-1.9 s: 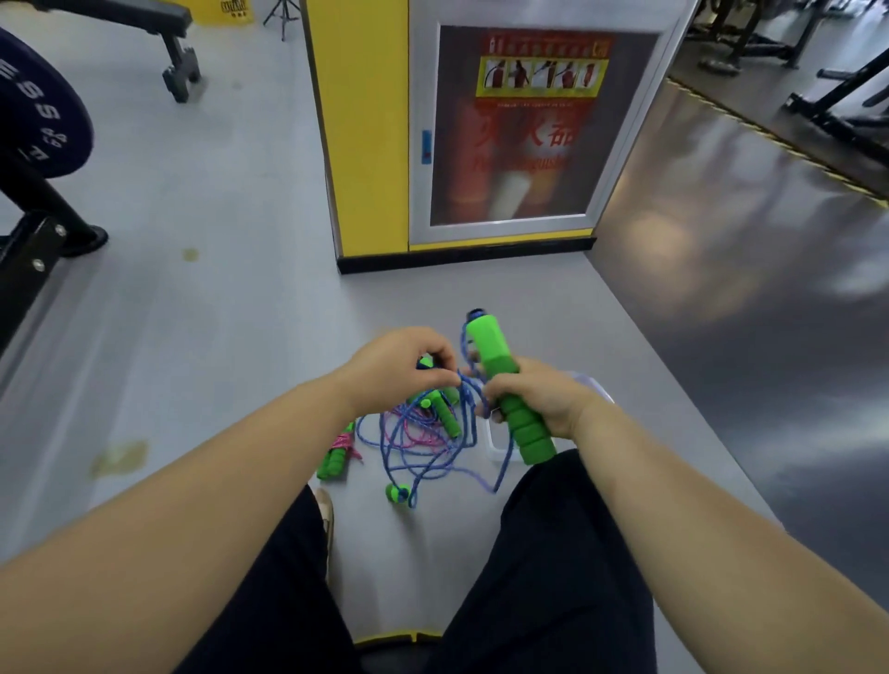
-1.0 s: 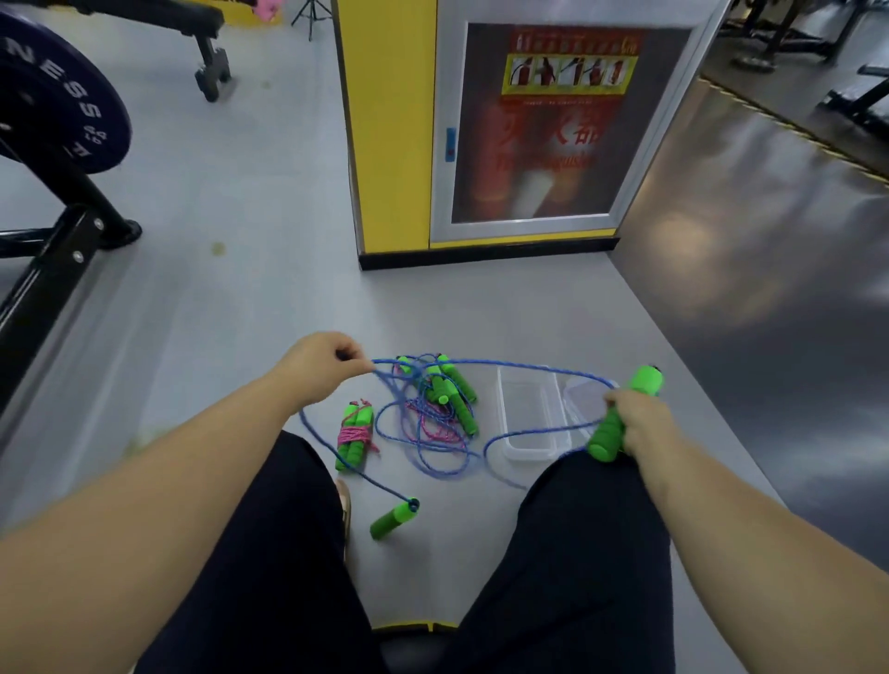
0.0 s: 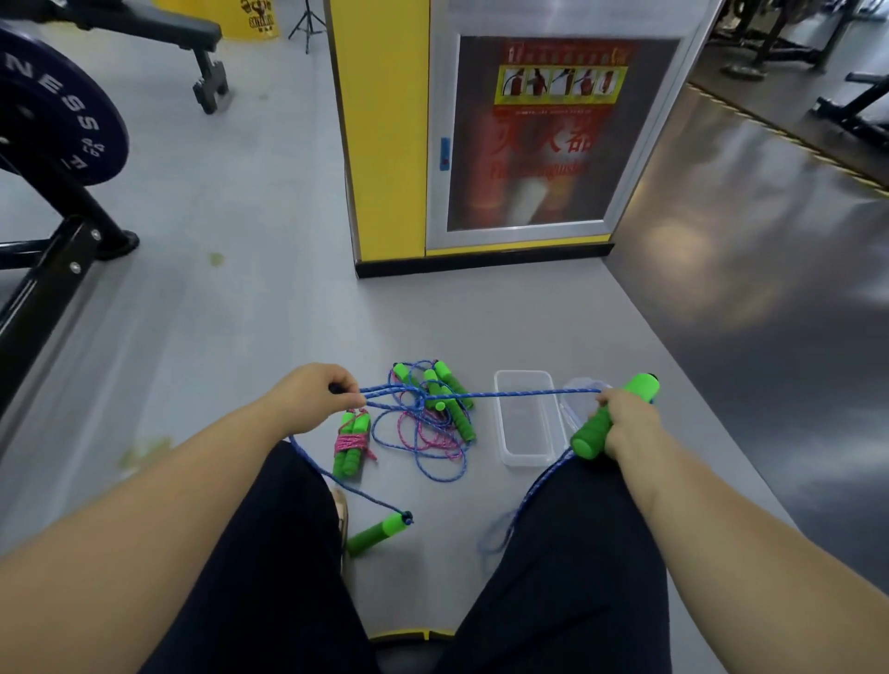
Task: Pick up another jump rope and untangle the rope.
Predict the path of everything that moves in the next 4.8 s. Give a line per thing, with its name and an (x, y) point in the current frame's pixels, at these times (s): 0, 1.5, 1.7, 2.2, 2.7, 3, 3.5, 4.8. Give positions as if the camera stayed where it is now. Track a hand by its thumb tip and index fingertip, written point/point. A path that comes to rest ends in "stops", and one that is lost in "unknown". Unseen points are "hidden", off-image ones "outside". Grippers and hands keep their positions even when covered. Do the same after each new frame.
blue jump rope with green handles: (486, 395) (481, 369) (481, 361) (517, 327) (512, 334) (534, 393) (538, 408) (475, 348)
left hand: (365, 399)/(356, 405) (462, 350)/(465, 344) (408, 332)/(401, 343) (553, 306)/(548, 299) (507, 219)/(523, 250) (531, 219)/(550, 243) (502, 352)/(499, 366) (456, 362)/(439, 392)
right hand: (595, 403)/(597, 404) (459, 390)/(456, 363) (535, 318)/(545, 322) (543, 258)/(541, 252) (564, 348)/(561, 316) (504, 375)/(484, 355) (502, 285)/(501, 337) (693, 215)/(683, 222)

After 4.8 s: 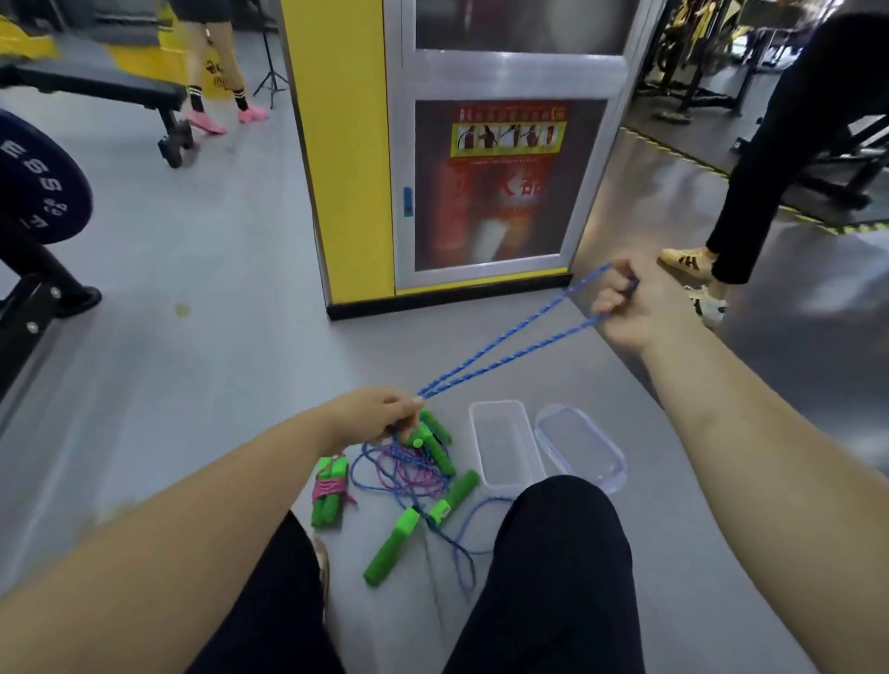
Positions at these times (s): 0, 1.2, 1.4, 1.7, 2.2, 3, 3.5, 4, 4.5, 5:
blue jump rope with green handles: (442, 386) (451, 422) (414, 428) (429, 420) (425, 435) (422, 440) (363, 416) (429, 427) (407, 429) (398, 412)
left hand: (425, 400)/(411, 430) (487, 329)/(474, 371) (459, 354)/(431, 386) (431, 420)/(408, 452) (419, 349)/(421, 381) (414, 339)/(423, 360) (335, 322)/(343, 339) (455, 411)/(456, 396) (420, 333)/(424, 363) (390, 299)/(394, 324)
right hand: (623, 257)/(613, 265) (450, 398)/(438, 354) (484, 338)/(473, 346) (567, 311)/(557, 306) (497, 338)/(490, 351) (446, 394)/(443, 385) (515, 438)/(525, 457) (467, 285)/(450, 311) (453, 415)/(438, 403) (469, 415)/(470, 429)

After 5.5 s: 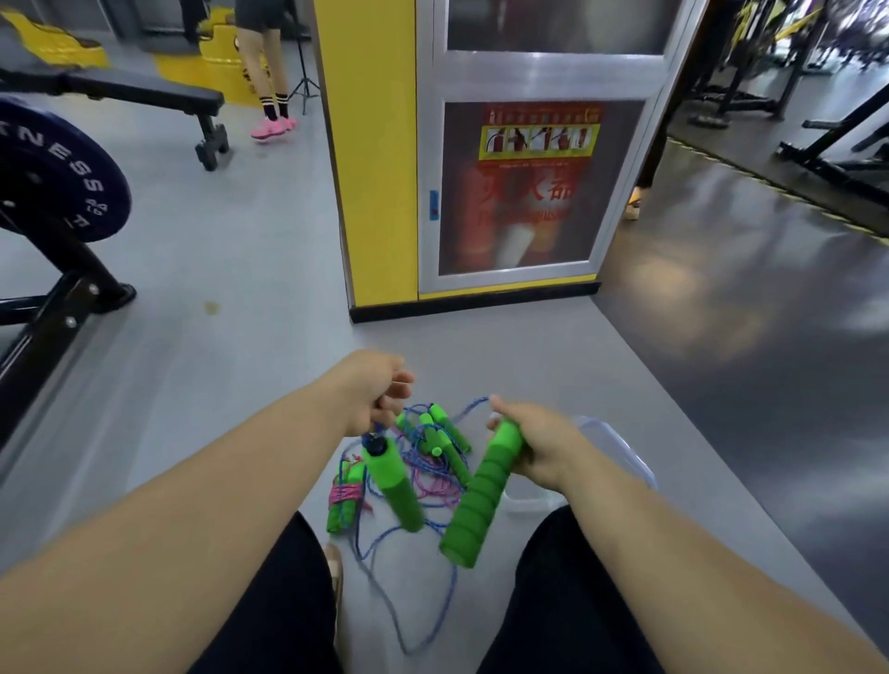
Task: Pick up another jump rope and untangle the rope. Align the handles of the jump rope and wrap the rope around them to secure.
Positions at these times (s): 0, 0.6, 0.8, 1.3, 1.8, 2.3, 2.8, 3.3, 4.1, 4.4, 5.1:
blue jump rope with green handles: (479, 493) (458, 508) (462, 506) (472, 520) (470, 504) (435, 494) (430, 461) (452, 462) (413, 418) (459, 464) (424, 370)
left hand: (401, 366)/(408, 381) (461, 366)/(458, 383) (494, 451)/(495, 478) (498, 508)/(504, 512) (494, 528)/(505, 523) (448, 526)/(466, 522) (449, 474)/(455, 483) (414, 440)/(423, 434) (412, 424)/(403, 410) (420, 446)/(440, 431) (437, 401)/(444, 356)
right hand: (484, 402)/(490, 412) (444, 451)/(441, 434) (475, 423)/(470, 415) (482, 417)/(487, 423) (489, 411)/(494, 415) (498, 455)/(497, 398) (457, 464)/(467, 471) (444, 434)/(434, 425) (458, 498)/(486, 512) (463, 419)/(467, 411) (474, 453)/(457, 436)

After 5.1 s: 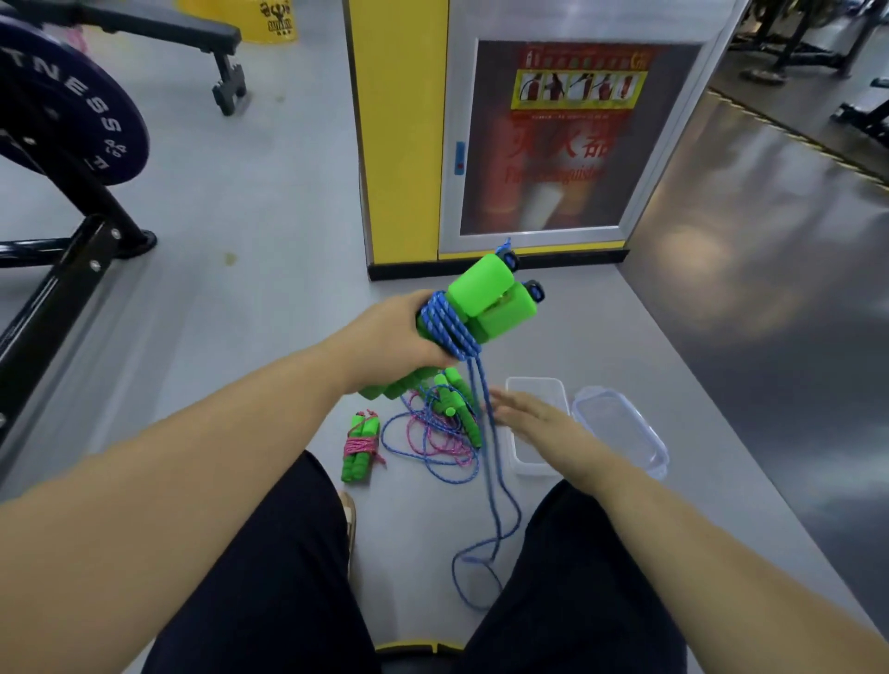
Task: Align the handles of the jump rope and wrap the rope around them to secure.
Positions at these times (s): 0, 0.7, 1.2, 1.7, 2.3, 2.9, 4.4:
blue jump rope with green handles: (449, 327) (445, 364) (503, 415) (488, 367) (502, 378) (475, 370) (522, 414)
left hand: (461, 359)/(470, 313) (415, 361)/(429, 342) (498, 436)/(505, 401) (514, 406)/(501, 386) (487, 438)/(487, 430) (421, 379)/(422, 369) (479, 441)/(510, 386)
right hand: (494, 414)/(478, 397) (458, 401)/(480, 407) (520, 369)/(516, 384) (495, 375)/(503, 394) (519, 371)/(492, 390) (471, 422)/(491, 433) (527, 374)/(521, 374)

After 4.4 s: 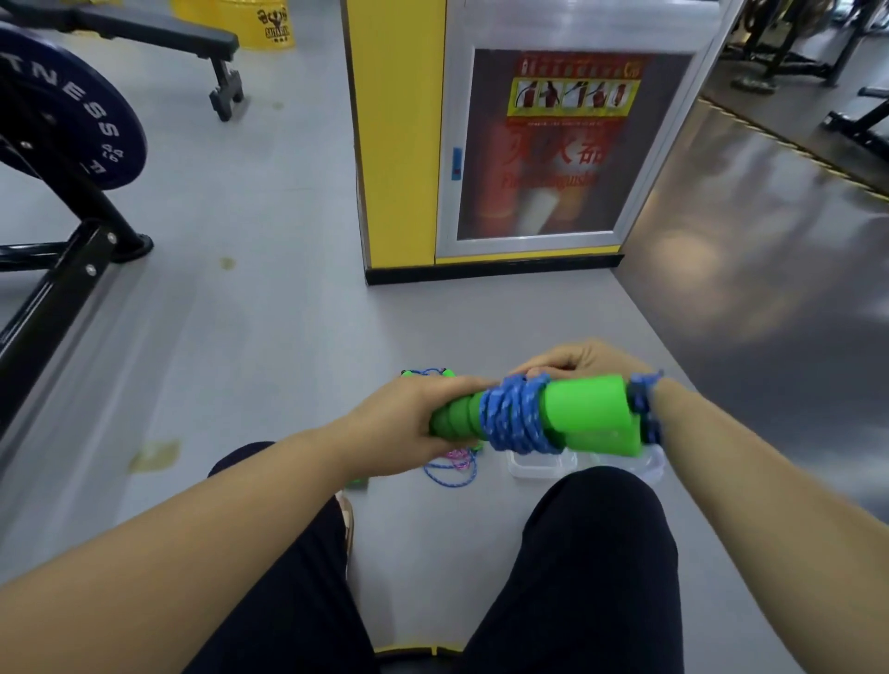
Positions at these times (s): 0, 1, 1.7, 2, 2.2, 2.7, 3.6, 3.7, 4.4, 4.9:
blue jump rope with green handles: (521, 414) (524, 435) (513, 422) (482, 417) (483, 408) (492, 398) (494, 392) (498, 395) (498, 402) (503, 411)
left hand: (479, 441)/(509, 386) (474, 432)/(494, 402) (467, 393)/(455, 346) (506, 433)/(498, 400) (500, 432)/(501, 387) (515, 381)/(509, 367) (520, 407)/(509, 375) (517, 408)/(513, 377) (521, 395)/(502, 355) (526, 408)/(508, 363)
right hand: (525, 375)/(520, 375) (498, 397)/(493, 397) (508, 390)/(510, 385) (494, 399)/(482, 383) (498, 388)/(484, 374) (525, 355)/(515, 351) (522, 386)/(514, 366) (519, 395)/(514, 372) (525, 374)/(514, 377) (519, 383)/(513, 399)

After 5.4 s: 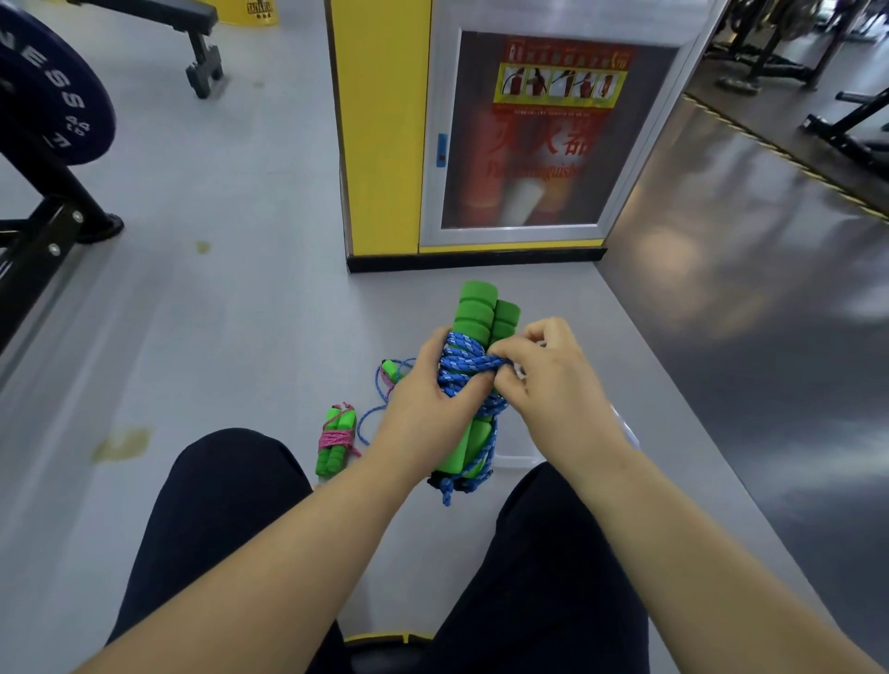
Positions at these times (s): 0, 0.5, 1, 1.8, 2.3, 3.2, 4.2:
blue jump rope with green handles: (472, 378) (468, 383) (469, 377) (469, 400) (475, 396) (478, 392) (447, 410)
left hand: (492, 371)/(485, 333) (491, 375)/(482, 339) (489, 363)/(470, 332) (485, 387)/(478, 358) (490, 388)/(485, 355) (475, 377)/(486, 372) (444, 384)/(455, 388)
right hand: (500, 362)/(483, 349) (500, 368)/(490, 349) (500, 360)/(490, 345) (499, 385)/(515, 361) (505, 385)/(505, 363) (512, 381)/(518, 385) (462, 385)/(443, 381)

